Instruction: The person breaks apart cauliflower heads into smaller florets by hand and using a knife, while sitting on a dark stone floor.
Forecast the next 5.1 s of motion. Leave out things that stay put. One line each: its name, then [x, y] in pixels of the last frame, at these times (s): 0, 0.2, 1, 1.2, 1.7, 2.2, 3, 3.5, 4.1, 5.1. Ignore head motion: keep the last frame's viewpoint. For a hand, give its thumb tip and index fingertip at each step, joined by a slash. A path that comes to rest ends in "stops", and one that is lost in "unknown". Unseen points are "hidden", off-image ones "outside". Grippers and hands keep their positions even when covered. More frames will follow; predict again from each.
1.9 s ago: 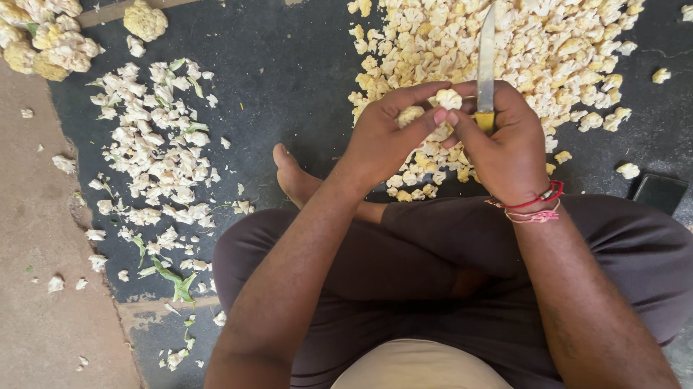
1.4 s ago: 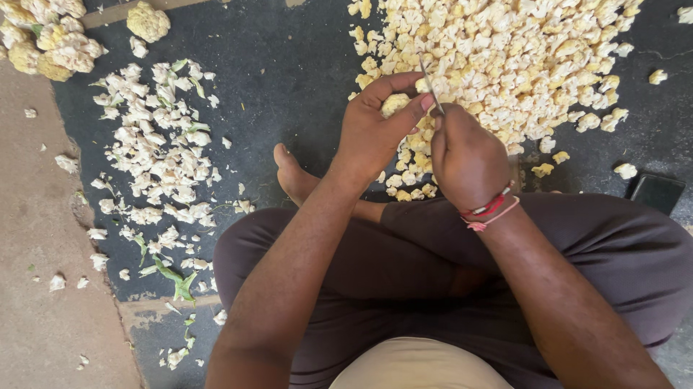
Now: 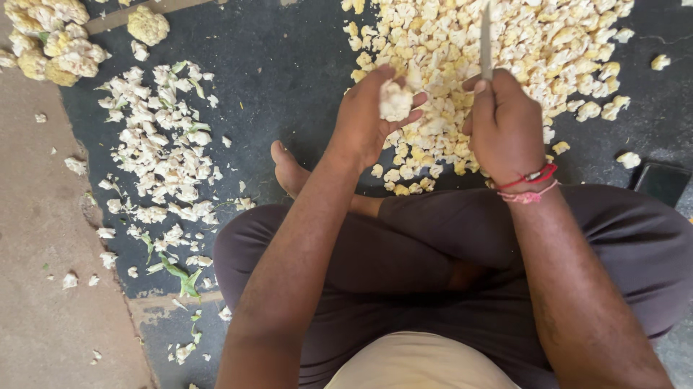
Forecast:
yellow-handled knife: [486, 65] [464, 76] [396, 114] [394, 115] [448, 96] [483, 87] [499, 85] [489, 107] [464, 78] [432, 97]
white cauliflower piece: [395, 103] [386, 93] [385, 108] [389, 111] [411, 119] [438, 104] [457, 90] [443, 102] [424, 76] [422, 82]
left hand: [383, 69]/[398, 69] [370, 65]/[402, 68] [346, 56]/[399, 87] [348, 59]/[404, 92] [390, 63]/[427, 61] [437, 118]/[440, 85] [428, 107]/[432, 79] [437, 108]/[435, 101] [421, 89]/[426, 59] [423, 94]/[421, 69]
right hand: [481, 85]/[469, 91] [458, 96]/[443, 106] [401, 134]/[408, 133] [399, 135]/[405, 132] [413, 133]/[430, 95] [445, 116]/[452, 90] [473, 87]/[466, 73] [454, 98]/[463, 82] [461, 94]/[451, 91] [433, 113]/[440, 104]

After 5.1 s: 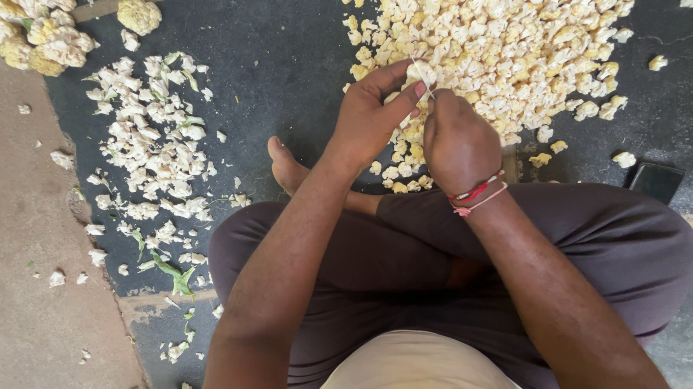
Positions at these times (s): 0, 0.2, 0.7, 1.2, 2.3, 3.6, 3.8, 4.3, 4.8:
yellow-handled knife: [430, 93] [429, 85] [451, 81] [468, 72] [463, 79] [437, 76] [438, 73] [434, 69] [466, 65]
left hand: [420, 90]/[418, 65] [424, 93]/[420, 68] [414, 83]/[414, 57] [412, 83]/[423, 61] [411, 82]/[427, 66] [414, 85]/[422, 65] [416, 83]/[425, 64] [424, 79]/[434, 59] [429, 76]/[441, 54]
right hand: [430, 110]/[437, 100] [431, 107]/[439, 106] [445, 100]/[436, 104] [460, 90]/[449, 100] [453, 92]/[436, 106] [443, 92]/[431, 110] [442, 88]/[431, 108] [440, 84]/[425, 115] [452, 79]/[420, 110]

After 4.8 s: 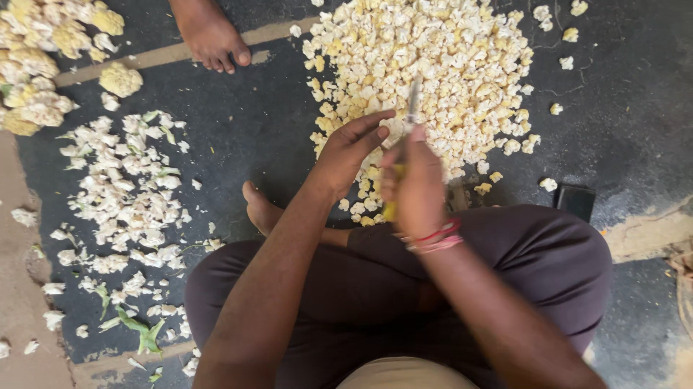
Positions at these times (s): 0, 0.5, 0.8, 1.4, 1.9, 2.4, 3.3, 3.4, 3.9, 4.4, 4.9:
yellow-handled knife: [410, 124] [420, 135] [404, 138] [434, 123] [401, 140] [376, 146] [374, 159] [375, 154] [394, 138] [416, 179] [432, 127]
white cauliflower piece: [384, 136] [387, 141] [398, 150] [353, 147] [365, 133] [359, 137] [369, 148] [370, 148] [384, 156] [392, 177] [405, 149]
left hand: [384, 134]/[392, 118] [389, 141]/[396, 128] [396, 154]/[398, 141] [342, 114]/[365, 127] [349, 110]/[373, 104] [339, 111]/[366, 114] [347, 123]/[378, 130] [347, 123]/[379, 129] [376, 132]/[389, 140] [407, 183]/[397, 158] [391, 156]/[397, 144]
right hand: [402, 135]/[381, 160] [414, 158]/[409, 145] [396, 155]/[404, 135] [430, 138]/[426, 138] [402, 157]/[397, 164] [382, 166]/[388, 170] [377, 172]/[382, 162] [378, 172]/[383, 164] [392, 168]/[397, 132] [394, 198]/[393, 156] [401, 157]/[414, 135]

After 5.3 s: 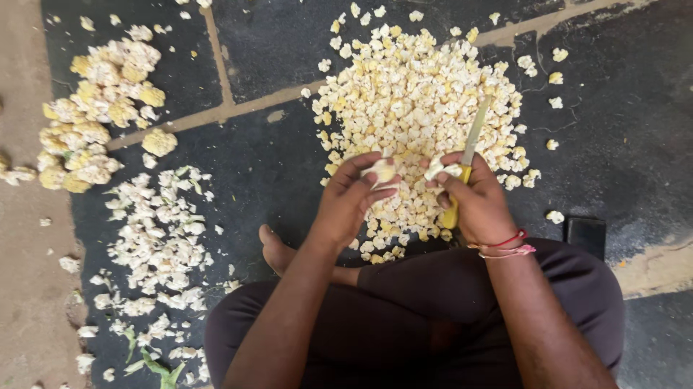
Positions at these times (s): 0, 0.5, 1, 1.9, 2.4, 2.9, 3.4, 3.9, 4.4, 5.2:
yellow-handled knife: [467, 160] [427, 174] [430, 169] [415, 174] [419, 177] [435, 173] [421, 174] [407, 182] [400, 194] hidden
white cauliflower piece: [381, 172] [406, 186] [386, 171] [385, 179] [384, 184] [403, 185] [399, 192] [401, 193] [400, 195] [388, 175]
left hand: [372, 171]/[380, 161] [402, 190]/[402, 169] [386, 176]/[387, 163] [386, 178]/[391, 169] [373, 180]/[385, 174] [384, 183]/[396, 173] [391, 197]/[397, 172] [390, 195]/[397, 173] [396, 196]/[404, 176] [386, 177]/[390, 167]
right hand: [441, 176]/[444, 161] [414, 192]/[414, 177] [421, 181]/[422, 173] [417, 190]/[412, 194] [410, 194]/[413, 184] [412, 194]/[412, 175] [423, 185]/[417, 198] [409, 205]/[397, 195] [418, 190]/[401, 224] [354, 209]/[351, 197]

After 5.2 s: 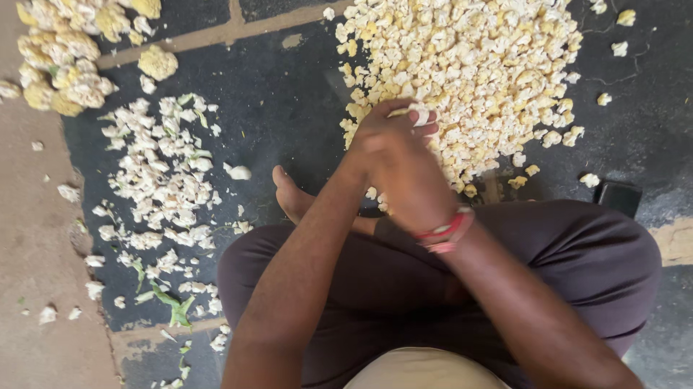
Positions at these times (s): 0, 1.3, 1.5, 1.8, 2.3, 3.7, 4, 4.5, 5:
yellow-handled knife: hidden [422, 127] [422, 127] [463, 108] [686, 107] [548, 111] [518, 101] [506, 98] [480, 90]
small cauliflower floret: hidden hidden hidden hidden hidden hidden hidden [110, 12] [96, 3]
left hand: [414, 114]/[418, 102] [418, 120]/[425, 107] [412, 118]/[422, 107] [414, 107]/[419, 83] [436, 258]/[429, 229] [459, 280]/[469, 229] [166, 83]/[157, 67] [126, 18]/[101, 2] outside
right hand: [379, 150]/[376, 135] [424, 147]/[431, 142] [424, 146]/[432, 143] [465, 128]/[457, 126] [674, 105]/[651, 102] [525, 124]/[512, 123] [500, 114]/[498, 110] [488, 108]/[492, 107] [462, 105]/[471, 99]

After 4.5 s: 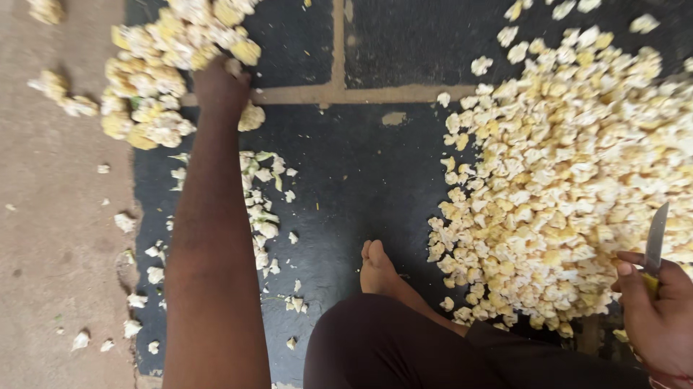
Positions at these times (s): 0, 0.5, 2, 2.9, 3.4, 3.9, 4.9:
yellow-handled knife: [651, 265] [629, 259] [643, 303] [616, 286] [661, 376] [648, 335] [627, 271]
small cauliflower floret: [231, 67] [229, 74] [623, 295] [599, 285] hidden hidden hidden
round yellowish cauliflower floret: [250, 116] [250, 116] [250, 116] [250, 116] [250, 116] [250, 116] [292, 93]
left hand: [244, 74]/[225, 57] [230, 69]/[229, 61] [618, 294]/[628, 269] [611, 305]/[617, 274] [590, 297]/[594, 259] [563, 297]/[560, 246] [292, 96]/[295, 70]
right hand: [624, 268]/[626, 264] [603, 269]/[612, 261] [651, 326]/[617, 324] [639, 305]/[593, 326] outside/[672, 376] [674, 326]/[657, 339] [602, 270]/[606, 276]

